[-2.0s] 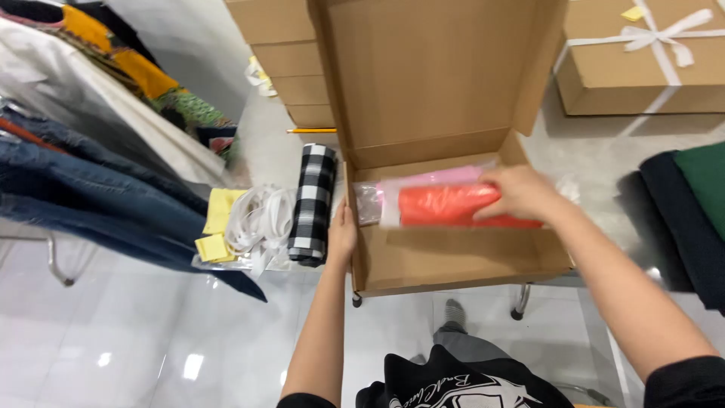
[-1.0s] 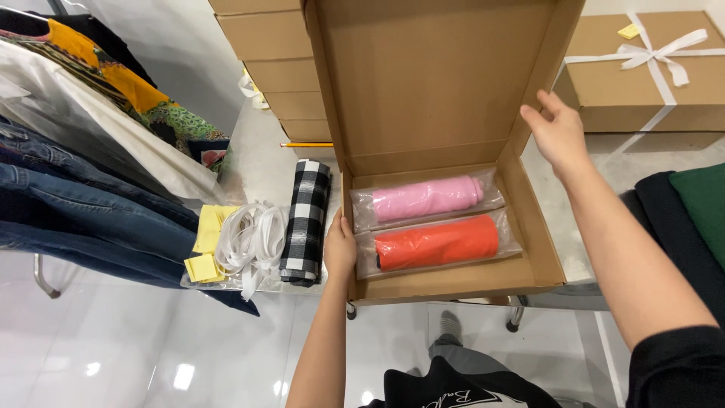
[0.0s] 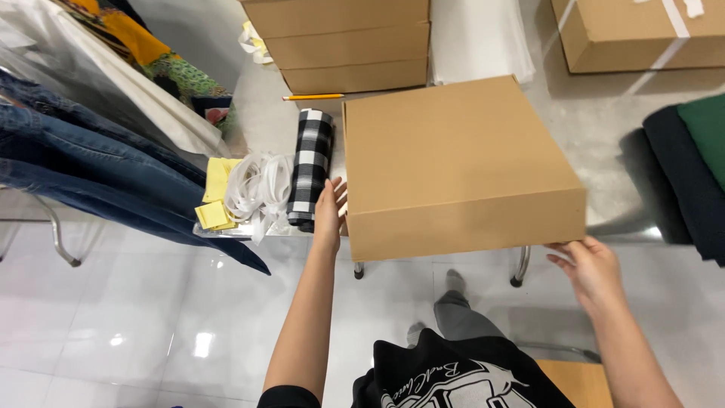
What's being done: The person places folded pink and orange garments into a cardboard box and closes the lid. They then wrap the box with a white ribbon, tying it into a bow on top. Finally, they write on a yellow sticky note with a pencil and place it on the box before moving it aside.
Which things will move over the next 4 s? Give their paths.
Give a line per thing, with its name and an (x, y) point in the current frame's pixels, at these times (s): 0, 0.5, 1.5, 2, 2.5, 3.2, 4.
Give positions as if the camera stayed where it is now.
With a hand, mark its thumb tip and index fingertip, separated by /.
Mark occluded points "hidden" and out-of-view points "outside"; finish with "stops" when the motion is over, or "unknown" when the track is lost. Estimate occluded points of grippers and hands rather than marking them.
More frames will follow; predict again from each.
cardboard box with hinged lid: (453, 170) (448, 168) (451, 190) (451, 194) (451, 132) (442, 87) (438, 92)
left hand: (327, 181)/(341, 178) (366, 187)/(340, 176) (375, 236)/(353, 222) (345, 226)/(349, 214) (267, 139)/(295, 131) (269, 113)/(290, 103) (274, 81)/(277, 81)
right hand: (562, 244)/(556, 235) (569, 193)/(577, 179) (549, 215)/(556, 214) (568, 214)/(565, 202) (656, 104)/(608, 102) (565, 105)/(587, 66) (625, 60)/(625, 37)

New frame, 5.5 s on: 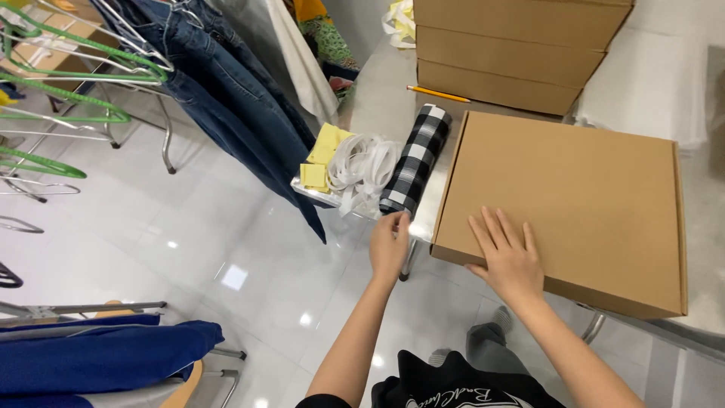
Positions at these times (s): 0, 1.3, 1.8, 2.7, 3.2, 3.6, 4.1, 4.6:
long white ribbon: hidden (370, 153) (384, 174) (531, 404) (476, 391) (496, 384) (496, 388) outside
left hand: (405, 215)/(405, 215) (375, 170)/(363, 156) (361, 173)/(354, 148) (458, 378)/(469, 384) (340, 346)/(361, 338) (335, 335)/(350, 323) (409, 322)/(402, 309) outside
right hand: (471, 265)/(473, 219) (466, 259)/(471, 213) (456, 235)/(468, 211) outside/(547, 386) outside outside outside outside

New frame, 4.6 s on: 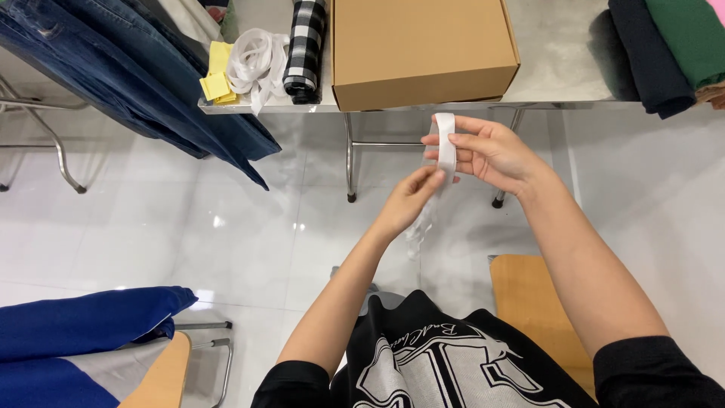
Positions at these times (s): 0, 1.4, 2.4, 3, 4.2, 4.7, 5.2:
long white ribbon: (445, 153) (432, 186) (449, 188) (450, 178) (449, 188) (438, 163) (431, 158)
left hand: (443, 174)/(448, 166) (371, 178)/(382, 178) (439, 197)/(441, 189) (465, 213)/(458, 197) (413, 156)/(432, 160) (352, 152)/(366, 140) (348, 143)/(345, 132)
right hand: (448, 138)/(432, 120) (452, 188)/(432, 172) (482, 169)/(461, 155) (485, 152)/(459, 130) (493, 179)/(499, 155) (530, 173)/(531, 158) (530, 167)/(526, 169)

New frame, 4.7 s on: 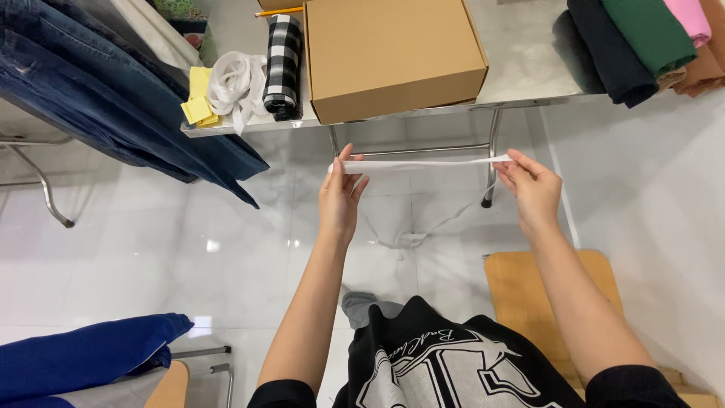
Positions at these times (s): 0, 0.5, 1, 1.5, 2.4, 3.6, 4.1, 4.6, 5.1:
long white ribbon: (421, 164) (414, 160) (459, 166) (465, 176) (428, 193) (426, 114) (407, 90) (395, 40) (394, 38)
left hand: (336, 160)/(349, 148) (332, 152)/(329, 142) (372, 208)/(383, 196) (389, 226)/(391, 230) (354, 192)/(348, 193) (332, 134)/(320, 146) (319, 103)/(308, 117) (306, 50)/(300, 61) (305, 46)/(308, 55)
right hand: (511, 167)/(511, 152) (510, 161)/(507, 164) (528, 128)/(523, 130) (531, 129)/(530, 133) (502, 190)/(509, 199) (523, 88)/(534, 96) (504, 68)/(507, 76) (483, 22)/(487, 31) (481, 23)/(481, 32)

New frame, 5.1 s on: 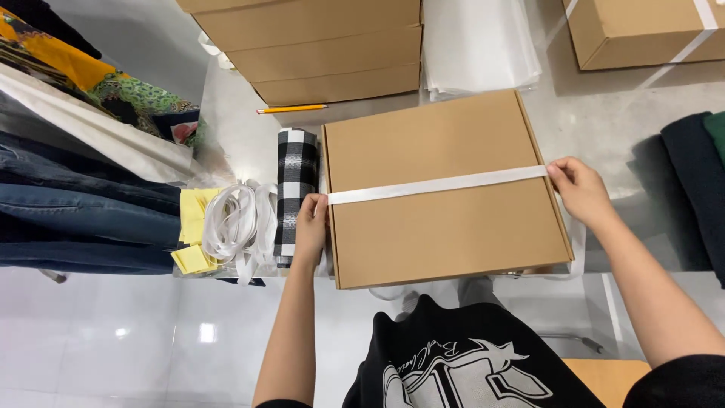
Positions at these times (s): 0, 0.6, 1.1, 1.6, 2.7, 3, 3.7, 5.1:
cardboard box with hinged lid: (439, 190) (440, 189) (452, 202) (496, 190) (481, 123) stops
long white ribbon: (437, 185) (437, 185) (448, 184) (582, 253) (584, 217) (534, 239) (451, 209) (454, 210)
left hand: (323, 197)/(327, 207) (323, 199)/(329, 206) (324, 198)/(326, 209) (323, 180)/(329, 174) (320, 170)/(326, 174) (333, 197)/(337, 190) (437, 200)/(435, 200) (453, 216)/(459, 200)
right hand: (550, 167)/(548, 174) (548, 168)/(539, 174) (565, 180)/(556, 178) (634, 168)/(632, 149) (596, 147)/(619, 163) (566, 180)/(558, 183) (480, 202)/(471, 203) (464, 199)/(474, 213)

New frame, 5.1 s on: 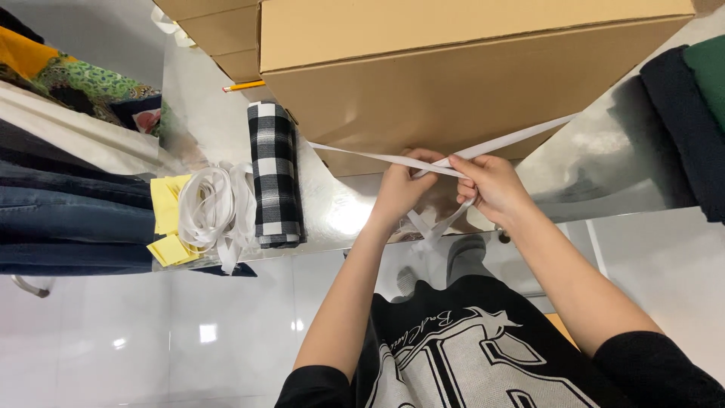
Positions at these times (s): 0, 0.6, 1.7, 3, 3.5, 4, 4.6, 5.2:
long white ribbon: (439, 168) (431, 172) (428, 192) (439, 170) (437, 165) (439, 137) (433, 147) (441, 147)
left hand: (439, 175)/(444, 157) (436, 178)/(441, 162) (433, 186)/(443, 182) (420, 183)/(429, 185) (423, 185)/(439, 184) outside outside (461, 116)/(443, 137)
right hand: (449, 154)/(460, 169) (461, 179)/(474, 170) (463, 216)/(451, 221) (456, 175)/(461, 169) (446, 164)/(452, 167) (442, 158)/(442, 163) (438, 157)/(448, 168) (447, 159)/(453, 158)

